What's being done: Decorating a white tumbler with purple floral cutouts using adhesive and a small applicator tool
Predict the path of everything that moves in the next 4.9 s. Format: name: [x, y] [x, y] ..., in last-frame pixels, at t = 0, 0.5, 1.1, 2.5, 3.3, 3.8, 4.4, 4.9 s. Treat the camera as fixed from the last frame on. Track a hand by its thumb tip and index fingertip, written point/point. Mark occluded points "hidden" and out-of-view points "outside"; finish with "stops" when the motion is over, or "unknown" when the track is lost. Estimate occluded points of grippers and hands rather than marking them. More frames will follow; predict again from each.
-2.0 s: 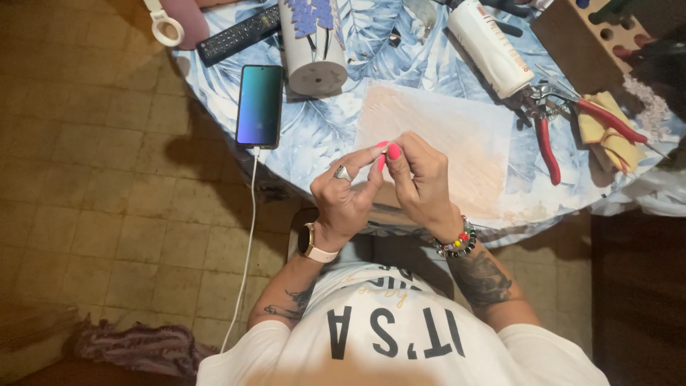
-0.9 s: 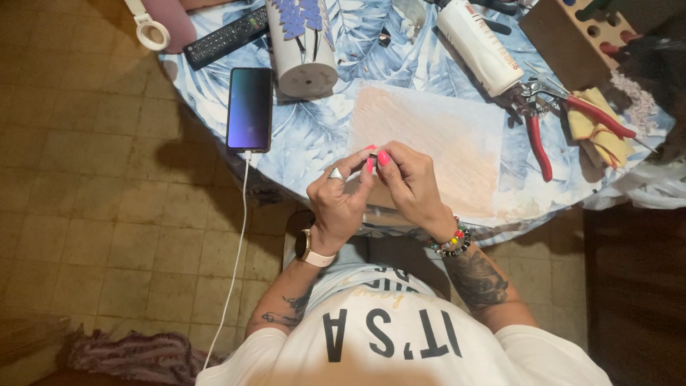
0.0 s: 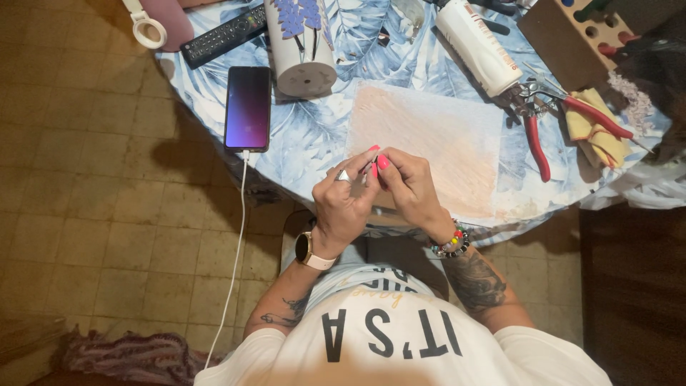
left hand: [373, 169]/[374, 151] [376, 171]/[376, 152] [374, 170]/[376, 153] [436, 222]/[432, 189] [435, 223]/[432, 188] [434, 226]/[431, 185] [435, 239]/[430, 188] [434, 242]/[433, 186]
right hand: [378, 158]/[376, 185] [378, 157]/[375, 182] [380, 157]/[379, 184] [468, 160]/[476, 156] [468, 154]/[477, 150] [447, 137]/[457, 137] [477, 153]/[488, 157] [458, 142]/[471, 145]

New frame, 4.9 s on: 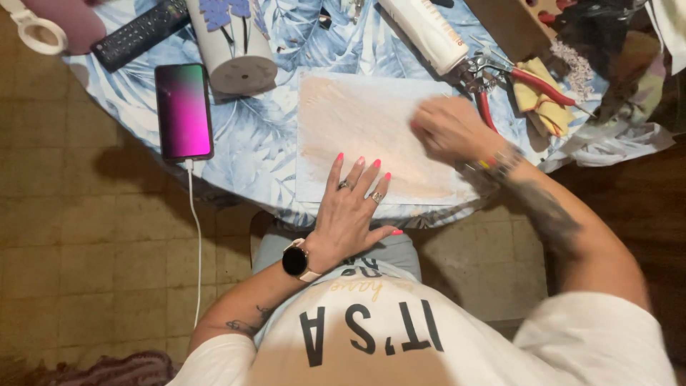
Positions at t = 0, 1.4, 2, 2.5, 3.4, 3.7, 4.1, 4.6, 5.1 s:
small dark stem piece: hidden [234, 65] [248, 80] [250, 83] [248, 91] stops
left hand: [398, 232]/[391, 177] [234, 75]/[226, 57] [244, 86]/[239, 70] [249, 89]/[241, 74] [244, 98]/[239, 69] [244, 100]/[253, 72] [238, 103]/[260, 86] [249, 104]/[265, 106] [243, 99]/[256, 101]
right hand: [412, 127]/[425, 129] [235, 50]/[245, 80] [250, 74]/[260, 97] [256, 74]/[264, 98] [261, 77]/[256, 73] [264, 79]/[258, 74] [244, 82]/[242, 77] [247, 99]/[239, 91] [240, 97]/[234, 78]

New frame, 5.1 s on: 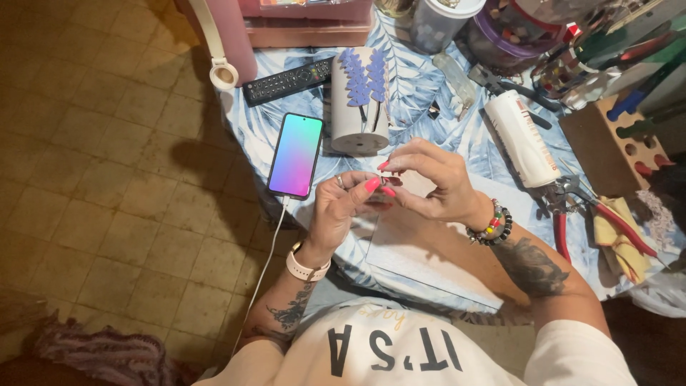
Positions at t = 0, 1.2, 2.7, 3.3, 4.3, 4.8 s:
small dark stem piece: [384, 181] [383, 179] [368, 121] stops
left hand: [375, 179]/[380, 180] [374, 178]/[383, 179] [362, 145]/[353, 126] [362, 144]/[355, 126] stops
right hand: [383, 185]/[385, 170] [381, 180]/[388, 172] [368, 127]/[373, 112] stops

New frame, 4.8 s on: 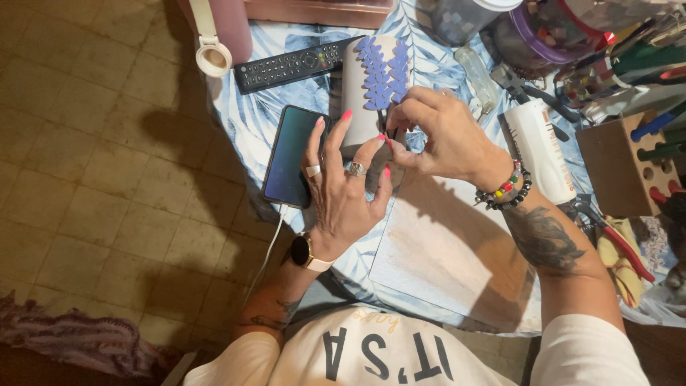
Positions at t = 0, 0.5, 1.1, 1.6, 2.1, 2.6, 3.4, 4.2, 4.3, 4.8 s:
long thin wooden skewer: hidden hidden hidden hidden hidden hidden [615, 147] [558, 80] [550, 86] [541, 90]
left hand: [384, 167]/[380, 138] [383, 167]/[381, 140] [384, 166]/[380, 139] [398, 175]/[391, 149] [429, 184]/[424, 164] [411, 182]/[412, 163] [399, 181]/[399, 159] [383, 142]/[381, 127] [383, 145]/[382, 131] [383, 151]/[385, 131]
right hand: [387, 144]/[394, 127] [394, 144]/[401, 126] [397, 145]/[399, 128] [615, 128]/[612, 119] [632, 218]/[622, 206] [592, 197]/[596, 191] [623, 129]/[609, 130] [483, 96]/[457, 102] [473, 101]/[453, 107] [466, 103]/[449, 114]

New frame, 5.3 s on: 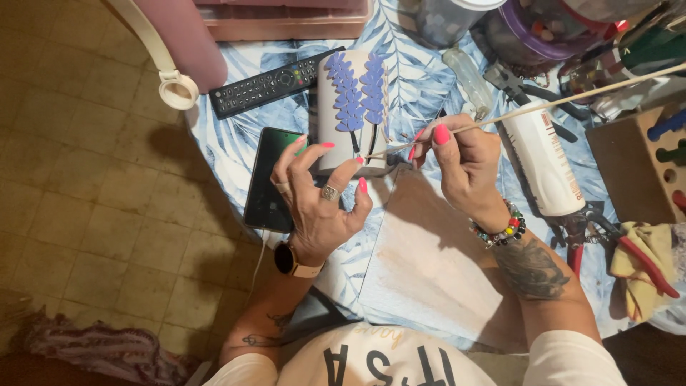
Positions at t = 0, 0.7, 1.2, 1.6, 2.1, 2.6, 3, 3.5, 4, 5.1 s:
long thin wooden skewer: [527, 110] [526, 110] [525, 114] [524, 115] [521, 117] [518, 122] [519, 125] stops

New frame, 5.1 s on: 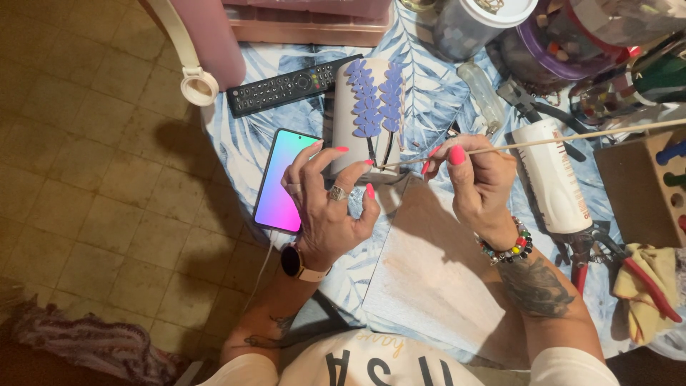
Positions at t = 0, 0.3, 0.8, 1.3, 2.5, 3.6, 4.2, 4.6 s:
long thin wooden skewer: [536, 143] [536, 143] [562, 134] [541, 143] [538, 147] [533, 153] [533, 154] [570, 119]
left hand: [365, 188]/[368, 168] [365, 188]/[368, 168] [357, 191]/[338, 164] [365, 188]/[360, 167] [366, 192]/[367, 169] [364, 191]/[365, 169] [364, 191]/[365, 169] [360, 191]/[347, 164]
right hand: [454, 151]/[436, 157] [453, 151]/[435, 157] [522, 137]/[497, 141] [466, 146]/[447, 151] [452, 154]/[438, 159] [453, 157]/[438, 162] [454, 158]/[438, 163] [518, 122]/[494, 127]

